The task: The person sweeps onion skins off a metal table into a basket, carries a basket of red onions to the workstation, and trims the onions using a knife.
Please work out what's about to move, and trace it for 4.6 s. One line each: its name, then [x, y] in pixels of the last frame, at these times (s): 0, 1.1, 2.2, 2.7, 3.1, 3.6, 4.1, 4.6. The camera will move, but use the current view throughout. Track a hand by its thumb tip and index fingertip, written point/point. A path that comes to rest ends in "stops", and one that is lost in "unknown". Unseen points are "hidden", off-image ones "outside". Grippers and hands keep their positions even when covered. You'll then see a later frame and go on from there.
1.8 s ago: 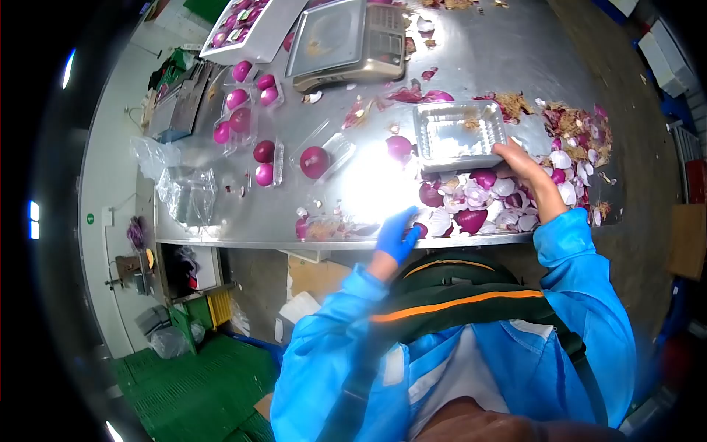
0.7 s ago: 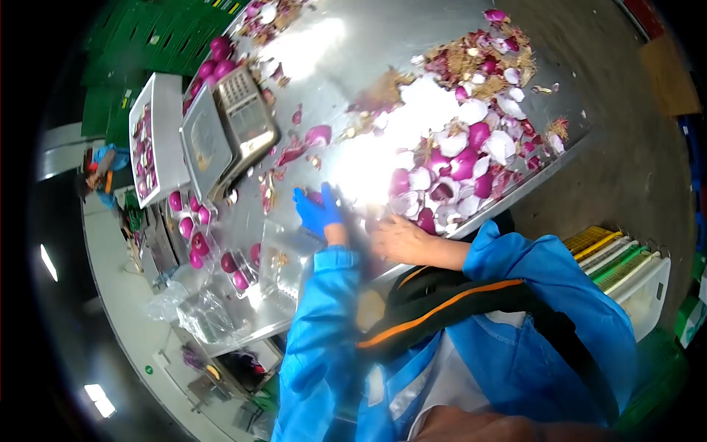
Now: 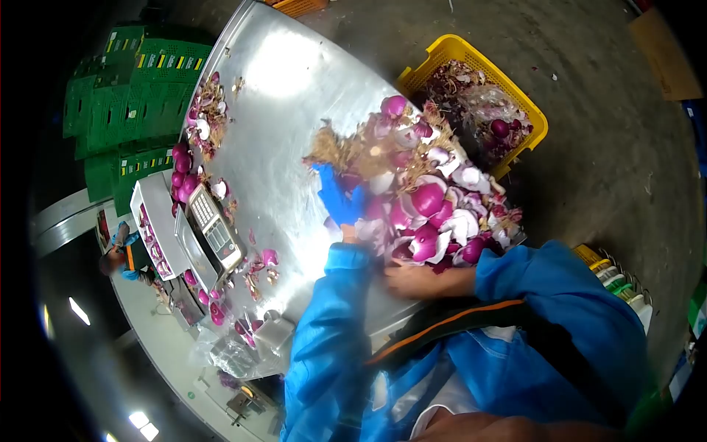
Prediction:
pile of onion skins: [418, 190] [468, 106] stops
left hand: [361, 185]/[327, 166] [353, 212]/[322, 203] [564, 196]/[554, 184] [538, 89]/[533, 91] outside/[487, 1] [456, 2]/[460, 9] outside outside
right hand: [397, 291]/[395, 290] [491, 251]/[490, 244] [617, 195]/[609, 192] [619, 42]/[617, 44] outside outside outside outside

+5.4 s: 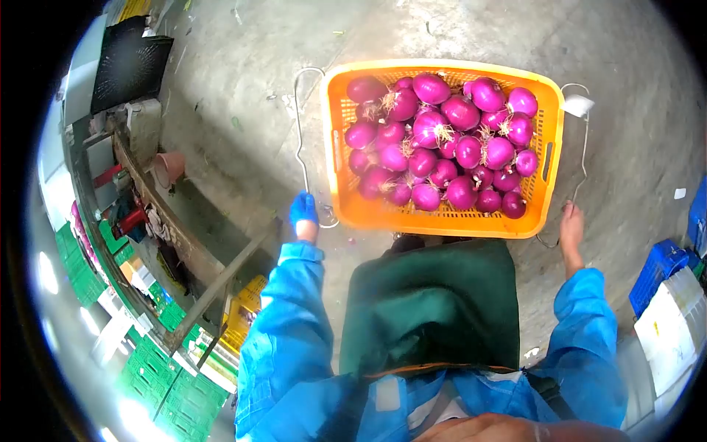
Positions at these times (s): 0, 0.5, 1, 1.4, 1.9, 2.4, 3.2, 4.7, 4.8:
orange basket of red onions: [442, 148] [441, 147] [442, 141] [444, 145] [441, 164] [440, 175] [485, 291] [357, 396] [342, 394]
left hand: [310, 196]/[304, 191] [340, 137]/[339, 143] [337, 128]/[339, 137] [337, 137]/[336, 145] [326, 179]/[325, 186] [308, 227]/[311, 233] [431, 399]/[423, 395] outside outside
right hand: [565, 201]/[566, 207] [546, 154]/[548, 160] [546, 169]/[545, 174] [542, 165]/[540, 170] [555, 168]/[556, 172] [568, 152]/[570, 158] [603, 213]/[603, 212] outside outside

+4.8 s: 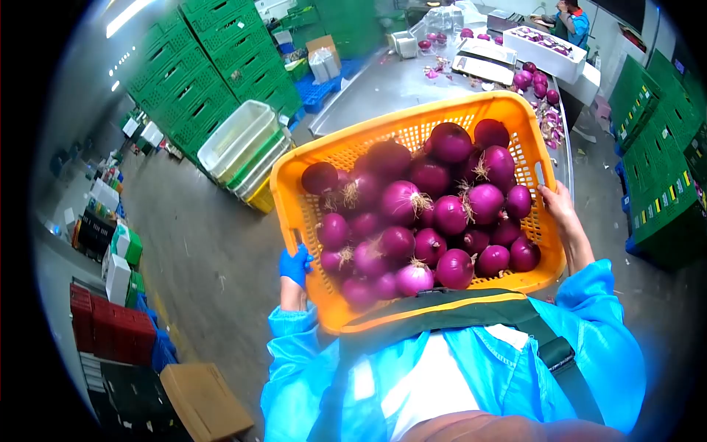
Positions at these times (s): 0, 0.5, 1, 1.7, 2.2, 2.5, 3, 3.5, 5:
orange basket of red onions: [415, 210] [408, 195] [408, 192] [398, 152] [413, 98] [428, 91] stops
left hand: [302, 245]/[303, 246] [301, 205]/[303, 208] [307, 155]/[310, 159] [350, 114]/[349, 118] [362, 109]/[346, 121] [354, 269]/[350, 263] [338, 374]/[342, 374] [254, 324]/[258, 328] [293, 134]/[294, 136]
right hand: [539, 185]/[535, 182] [494, 118]/[498, 133] [494, 95]/[509, 114] [443, 45]/[454, 46] [401, 69]/[395, 58] [376, 107]/[374, 91] [371, 105]/[385, 99] [438, 105]/[424, 94] [345, 50]/[346, 47]

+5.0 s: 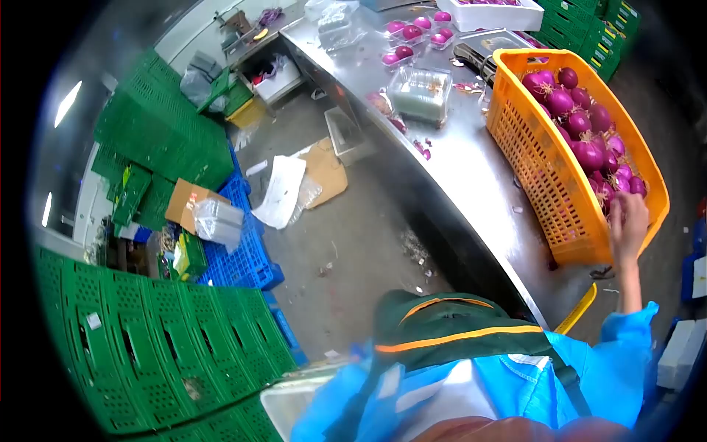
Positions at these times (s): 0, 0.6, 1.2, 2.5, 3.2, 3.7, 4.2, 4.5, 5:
stack of clear plastic trays: [420, 95] [424, 90] [428, 107] hidden [440, 86] stops
curved knife: hidden hidden hidden hidden [380, 104] [409, 128] [462, 145] [472, 165] [479, 180]
clear tray with a dark red onion: [425, 70] [425, 70] [420, 78] hidden [407, 75] stops
left hand: [367, 330]/[367, 328] [402, 96]/[405, 78] [409, 105]/[412, 104] [307, 127]/[309, 124] [333, 97]/[338, 97] [396, 57]/[402, 53] [510, 55]/[528, 46] [556, 94]/[579, 93] [572, 66]/[579, 60]
right hand: [615, 200]/[618, 194] [415, 147]/[419, 147] [427, 63]/[434, 62] [379, 108]/[387, 103] [385, 102]/[389, 99] [404, 128]/[408, 136] [461, 155]/[467, 159] [471, 174]/[475, 179] [476, 187]/[481, 189]

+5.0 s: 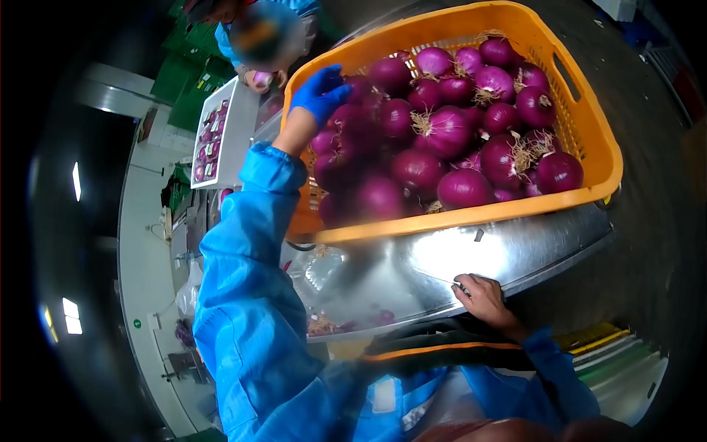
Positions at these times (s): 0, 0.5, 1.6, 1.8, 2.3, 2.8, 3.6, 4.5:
curved knife: [447, 282] [440, 274] [398, 284] [365, 301] [335, 323] [372, 308] [367, 309] [394, 298]
large red onion: hidden [388, 121] [324, 304] [316, 307] [324, 321] [324, 300] [350, 306] [368, 305]
left hand: [347, 88]/[339, 69] [391, 134]/[393, 92] [310, 322]/[323, 286] [307, 324]/[308, 289] [314, 341]/[321, 308] [329, 322]/[307, 284] [357, 330]/[337, 285] [355, 334]/[351, 284]
right hand: [455, 290]/[459, 284] [452, 279]/[450, 275] [395, 298]/[395, 297] [364, 315]/[366, 307] [350, 326]/[336, 316] [369, 319]/[368, 306] [384, 318]/[377, 303] [385, 304]/[383, 303]

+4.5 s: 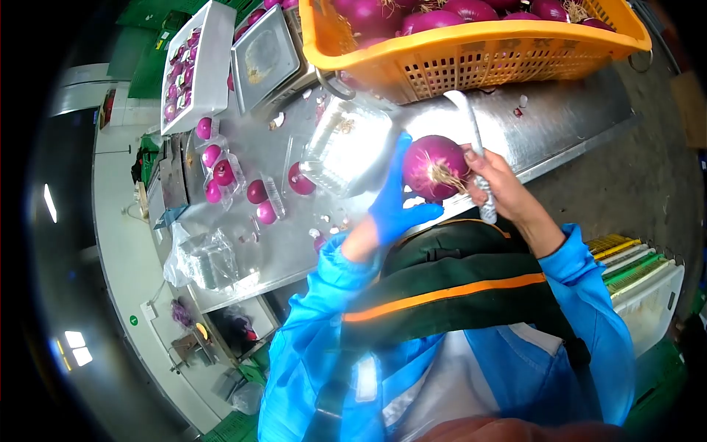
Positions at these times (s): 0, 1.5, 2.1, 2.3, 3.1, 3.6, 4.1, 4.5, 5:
curved knife: [476, 146] [474, 152] [393, 186] [380, 185] [264, 139] [296, 142] [280, 145] [252, 143] [270, 124]
large red onion: [434, 168] [417, 190] [386, 208] [373, 215] [273, 154] [302, 168] [283, 166] [258, 162] [274, 141]
clear tray with a dark red onion: [302, 178] [302, 178] [302, 178] [302, 178] [308, 185] [310, 197] [287, 195] [266, 186] [277, 167]
clear tray with two red onions: [263, 202] [263, 202] [263, 202] [263, 202] [263, 202] [263, 202] [246, 197] [226, 196] [237, 196]
left hand: [434, 203]/[412, 139] [404, 205]/[417, 159] [401, 236]/[361, 190] [384, 242]/[346, 196] [307, 191]/[301, 171] [298, 206]/[291, 197] [270, 195]/[272, 193] [242, 191]/[241, 187] [253, 210]/[250, 201]
right hand: [469, 152]/[456, 161] [465, 169]/[458, 163] [385, 214]/[390, 185] [376, 219]/[377, 193] [270, 165]/[275, 133] [305, 147]/[308, 138] [285, 152]/[292, 144] [257, 147]/[263, 142] [275, 129]/[277, 123]

